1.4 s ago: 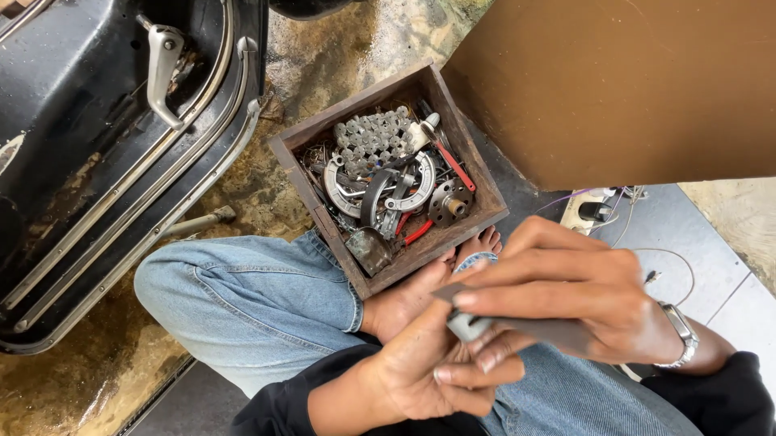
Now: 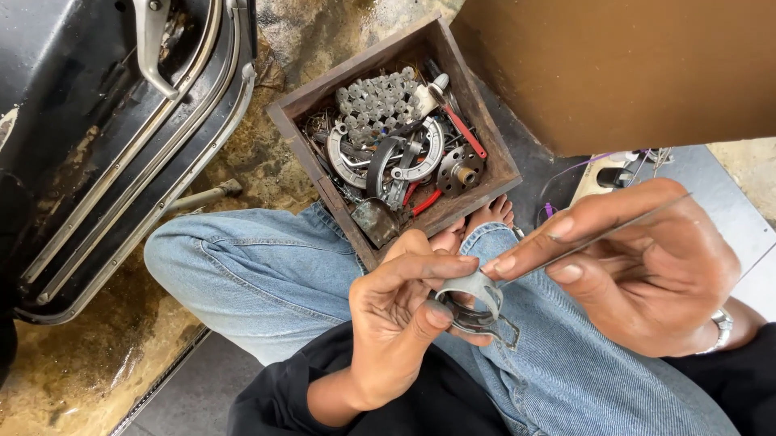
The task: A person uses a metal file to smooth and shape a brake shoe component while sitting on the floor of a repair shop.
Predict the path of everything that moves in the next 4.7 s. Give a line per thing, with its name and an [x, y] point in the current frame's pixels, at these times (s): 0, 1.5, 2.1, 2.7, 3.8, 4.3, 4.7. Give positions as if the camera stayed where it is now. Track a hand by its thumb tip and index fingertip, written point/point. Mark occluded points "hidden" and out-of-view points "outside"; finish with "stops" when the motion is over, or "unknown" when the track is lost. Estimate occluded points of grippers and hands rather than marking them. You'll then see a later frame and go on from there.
flat dark metal file blade: [599, 235] [584, 297] [582, 297] [596, 323] [597, 372] [585, 363] [578, 361]
grey metal ring clamp part: [473, 305] [469, 300] [468, 321] [471, 330] [461, 324] [458, 320] [456, 316]
left hand: [446, 303]/[465, 263] [448, 300]/[468, 271] [447, 323]/[466, 324] [467, 332]/[469, 341] [450, 327]/[455, 328] [438, 320]/[453, 322] [439, 319]/[449, 318]
right hand: [562, 261]/[585, 220] [558, 314]/[537, 281] [530, 320]/[545, 281] [542, 335]/[527, 315] [529, 373]/[557, 333] [528, 375]/[547, 334] [529, 364]/[548, 330]

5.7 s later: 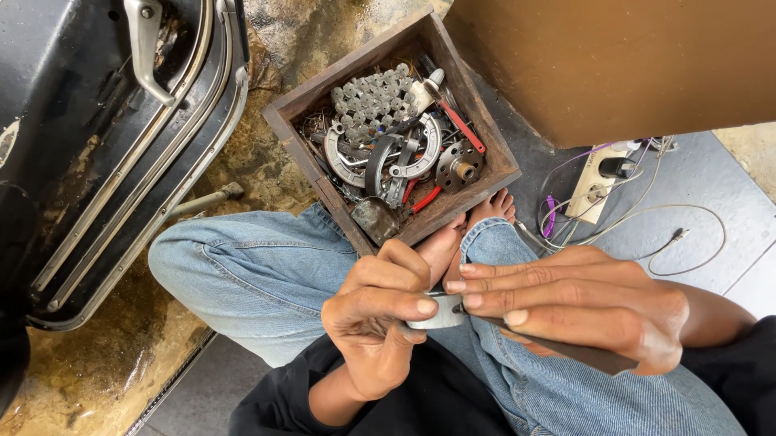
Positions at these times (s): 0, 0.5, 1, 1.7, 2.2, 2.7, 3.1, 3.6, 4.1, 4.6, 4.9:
flat dark metal file blade: [553, 343] [573, 318] [556, 361] [544, 365] [528, 342] [527, 241] [514, 255] [557, 258] [565, 261] [510, 308] [523, 293]
grey metal ring clamp part: [439, 311] [450, 304] [451, 312] [450, 309] [447, 288] [442, 325] [432, 342] [460, 355] [458, 337] [467, 323] [465, 321]
left hand: [421, 321]/[428, 310] [461, 353]/[438, 265] [448, 317]/[444, 300] [452, 305]/[453, 319] [443, 305]/[450, 300] [455, 331]/[441, 304] [443, 360]/[433, 312] [479, 339]/[455, 322] [466, 333]/[464, 362] [471, 324]/[468, 340] [469, 322]/[463, 337]
right hand: [523, 353]/[532, 323] [526, 323]/[534, 302] [515, 352]/[516, 334] [498, 354]/[516, 329] [503, 339]/[506, 314] [511, 269]/[502, 221] [509, 278]/[568, 162] [550, 291]/[586, 255] [542, 277]/[541, 286] [504, 321]/[479, 290] [500, 318]/[479, 273]

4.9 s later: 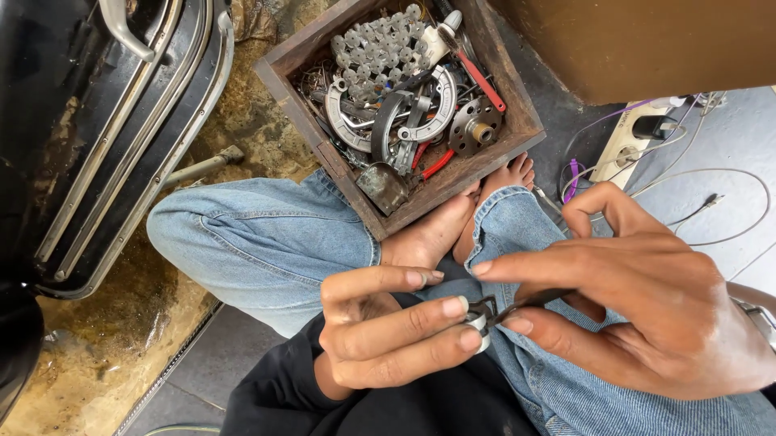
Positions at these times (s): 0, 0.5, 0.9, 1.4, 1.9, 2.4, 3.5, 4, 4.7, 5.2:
flat dark metal file blade: [548, 296] [543, 291] [499, 324] [485, 323] [478, 322] [476, 319] hidden [481, 314] [481, 299] [545, 287]
grey metal ring clamp part: [479, 322] [469, 324] [467, 325] [468, 324] [463, 326] [462, 321] [462, 317] [461, 319] [458, 304] [456, 309]
left hand: [483, 321]/[477, 343] [474, 321]/[467, 346] [466, 305]/[460, 341] [469, 329]/[458, 339] [463, 329]/[454, 335] [462, 316]/[454, 333] [455, 310]/[458, 312] [454, 290]/[458, 291] [447, 277]/[453, 279] [446, 288]/[447, 297]
right hand: [518, 321]/[498, 271] [517, 327]/[515, 279] [528, 333]/[501, 315] [496, 333]/[493, 305] [510, 355]/[478, 306] [481, 329]/[476, 296] [503, 332]/[484, 296] [512, 329]/[498, 297] [500, 306]/[484, 273] [517, 309]/[506, 267]

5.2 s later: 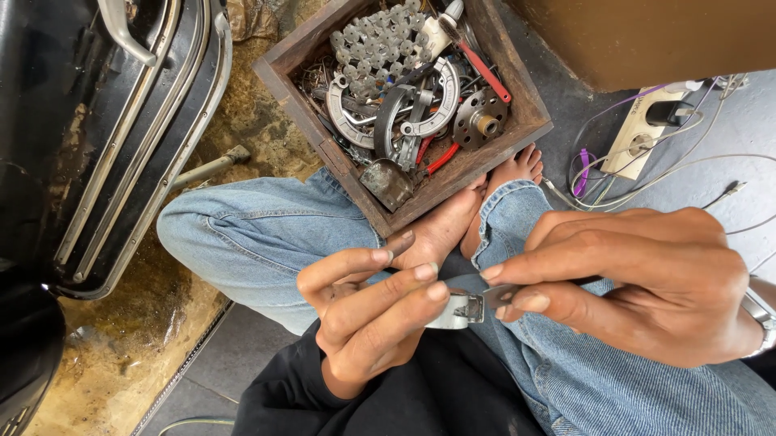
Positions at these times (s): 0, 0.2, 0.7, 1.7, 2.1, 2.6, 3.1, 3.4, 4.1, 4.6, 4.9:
flat dark metal file blade: [546, 287] [568, 279] [665, 238] [561, 244] [567, 261] [563, 263] [574, 283] [567, 272] [558, 257] stops
left hand: [445, 288]/[445, 298] [439, 305]/[443, 315] [458, 304]/[457, 325] [455, 291]/[454, 303] [452, 302]/[450, 312] [452, 309]/[448, 315] [446, 300]/[447, 312] [444, 300]/[444, 311] [449, 305]/[446, 315] stops
right hand: [517, 309]/[504, 267] [549, 297]/[551, 276] [641, 279]/[589, 297] [513, 293]/[525, 257] [505, 305]/[526, 267] [505, 305]/[523, 272] [505, 304]/[520, 278] [503, 301]/[519, 272] [504, 294]/[517, 261] stops

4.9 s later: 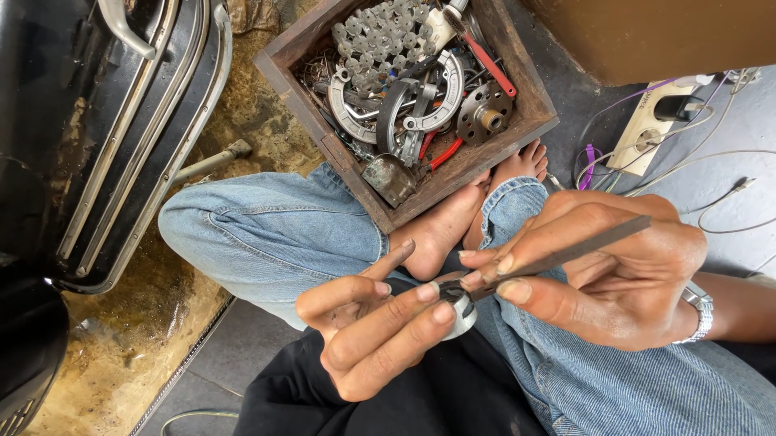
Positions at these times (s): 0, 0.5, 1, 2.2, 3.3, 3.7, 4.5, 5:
flat dark metal file blade: [561, 257] [560, 257] [562, 261] [591, 277] [577, 271] [574, 272] [566, 267] [549, 241]
left hand: [456, 307]/[450, 313] [457, 306]/[453, 317] [463, 315]/[456, 331] [492, 305]/[449, 293] [480, 322]/[444, 274] [483, 323]/[442, 273] [474, 311]/[441, 280] [458, 294]/[442, 291]
right hand: [507, 294]/[517, 261] [505, 290]/[519, 258] [509, 297]/[520, 263] [521, 304]/[533, 270] [509, 294]/[527, 263] [511, 296]/[527, 267] [500, 297]/[517, 265] [506, 275]/[510, 246]

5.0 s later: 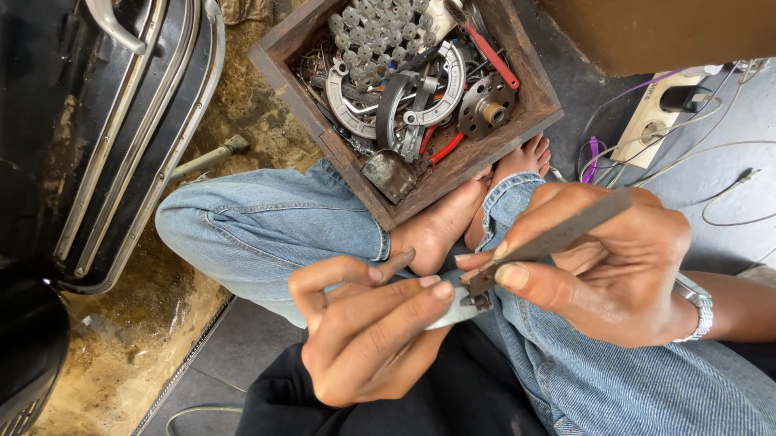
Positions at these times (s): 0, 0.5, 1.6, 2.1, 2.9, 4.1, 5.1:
flat dark metal file blade: [552, 240] [582, 271] [574, 327] [614, 336] [631, 317] [623, 313] [643, 332]
grey metal ring clamp part: [458, 303] [480, 349] [477, 318] [463, 320] [479, 355] [469, 346] [473, 344]
left hand: [458, 294]/[442, 291] [493, 339]/[466, 334] [420, 326]/[466, 204] [463, 365]/[449, 263] [514, 390]/[463, 328] [482, 393]/[461, 309] [471, 379]/[475, 307]
right hand: [507, 275]/[511, 246] [549, 310]/[547, 278] [531, 368]/[532, 354] [550, 368]/[561, 350] [549, 350]/[565, 318] [545, 335]/[557, 313] [565, 351]/[575, 326]

